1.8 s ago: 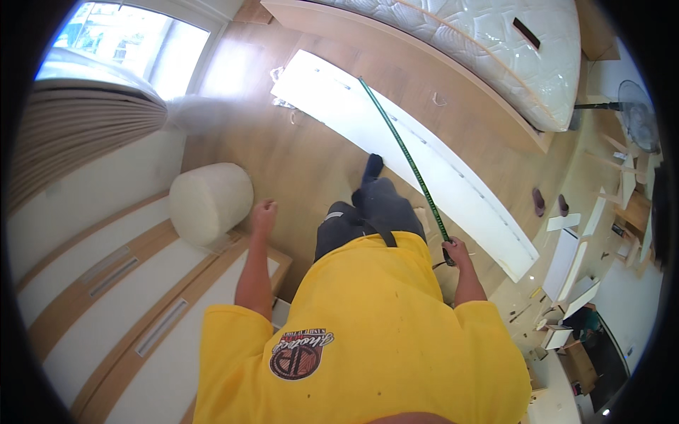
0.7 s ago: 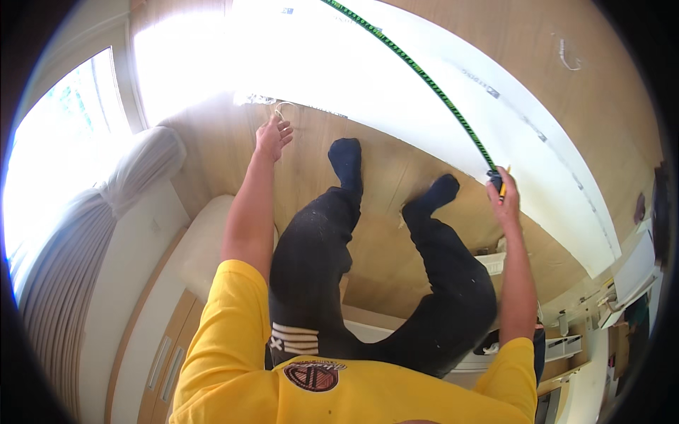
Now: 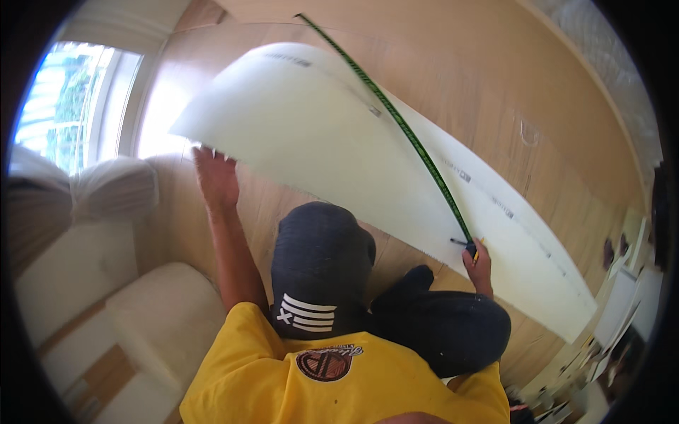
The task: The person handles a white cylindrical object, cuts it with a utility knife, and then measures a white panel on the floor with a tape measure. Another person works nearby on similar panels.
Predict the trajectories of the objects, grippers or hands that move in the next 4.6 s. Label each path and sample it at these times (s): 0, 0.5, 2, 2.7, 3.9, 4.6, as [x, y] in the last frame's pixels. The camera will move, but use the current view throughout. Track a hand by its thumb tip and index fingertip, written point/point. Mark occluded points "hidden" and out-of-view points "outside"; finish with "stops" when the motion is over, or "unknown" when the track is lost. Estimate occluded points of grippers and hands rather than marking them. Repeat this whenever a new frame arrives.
green tape measure: [471, 249] [479, 239] [481, 260] [467, 258] [488, 214] [497, 204]
yellow pencil: [476, 254] hidden [487, 264] [475, 256] [495, 214] [504, 202]
long white laminate panel: [408, 175] [463, 202] [411, 182] [401, 180] stops
crumpled clear plastic film: [280, 160] [480, 118] [225, 135] [248, 162] stops
left hand: [194, 148]/[213, 129] [474, 131]/[454, 64] [249, 136]/[246, 122] [280, 147]/[258, 135] [295, 98]/[283, 84] [302, 89]/[285, 78]
right hand: [465, 250]/[474, 237] [471, 241]/[479, 229] [475, 261]/[484, 249] [463, 263]/[467, 248] [484, 221]/[488, 204] [493, 209]/[496, 193]

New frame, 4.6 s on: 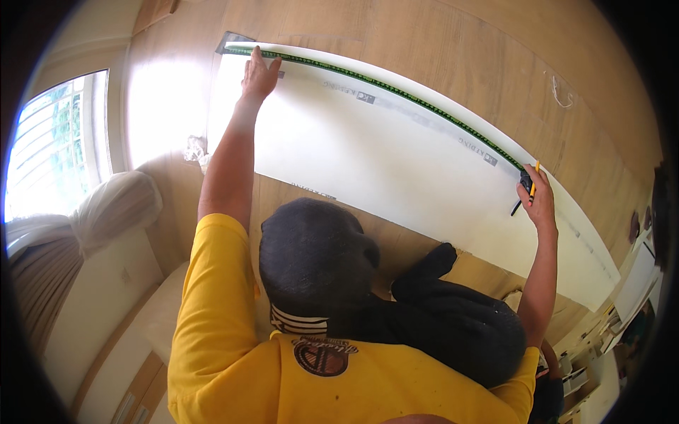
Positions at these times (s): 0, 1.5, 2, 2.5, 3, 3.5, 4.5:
green tape measure: [526, 180] [535, 195] [533, 188] [552, 210] [553, 202] [554, 201] [541, 191]
yellow pencil: [535, 179] [545, 197] [542, 191] [558, 213] [556, 207] [540, 187] [512, 179]
left hand: [279, 58]/[259, 49] [247, 52]/[216, 48] [239, 54]/[229, 49] [228, 55]/[212, 52] [225, 53]/[211, 53] [225, 51]/[212, 53] [222, 52]/[206, 55]
right hand: [521, 186]/[526, 166] [533, 199]/[538, 182] [530, 199]/[537, 181] [546, 213]/[554, 199] [547, 207]/[557, 192] [533, 178]/[542, 169] [504, 158]/[506, 158]

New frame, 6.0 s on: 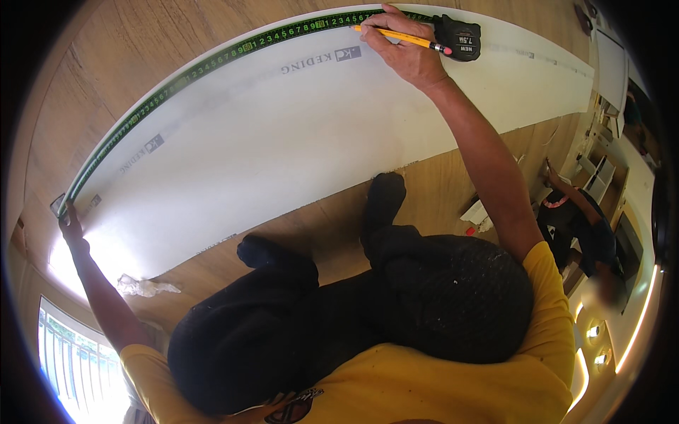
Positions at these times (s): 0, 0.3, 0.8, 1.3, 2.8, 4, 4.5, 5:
green tape measure: [458, 38] [458, 38] [458, 38] [428, 35] [430, 158] stops
yellow pencil: [403, 38] [402, 37] [402, 33] [440, 45] [444, 163] stops
left hand: [69, 202]/[65, 212] [69, 202]/[66, 212] [69, 201]/[66, 211] [71, 199]/[68, 204] [154, 248]/[139, 255] [164, 249]/[130, 263] [162, 246]/[128, 257] [164, 244]/[128, 251]
right hand: [366, 30]/[371, 25] [366, 30]/[372, 26] [367, 27]/[372, 26] [419, 37]/[424, 15] [432, 162]/[426, 147] stops

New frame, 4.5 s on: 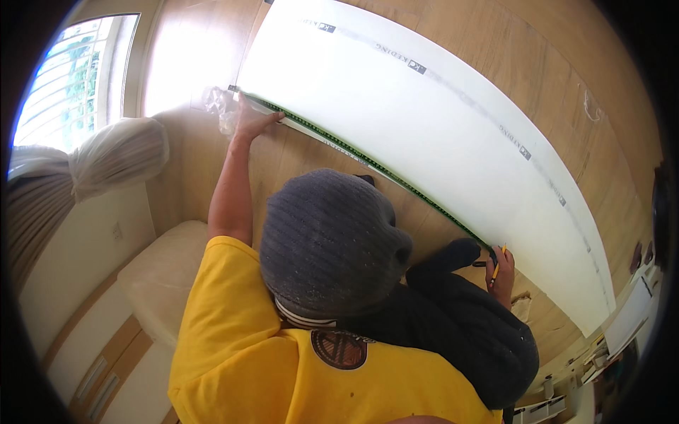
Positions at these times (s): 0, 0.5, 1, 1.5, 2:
yellow pencil: [496, 267] [497, 266] [491, 263] [488, 252] [483, 253]
left hand: [283, 114]/[245, 86] [282, 116]/[251, 85] [267, 116]/[240, 89] [277, 111]/[262, 95] [280, 111]/[265, 94]
right hand: [492, 259]/[496, 247] [491, 258]/[495, 247] [485, 259]/[493, 247] [483, 249]/[488, 244] [482, 246]/[489, 245]

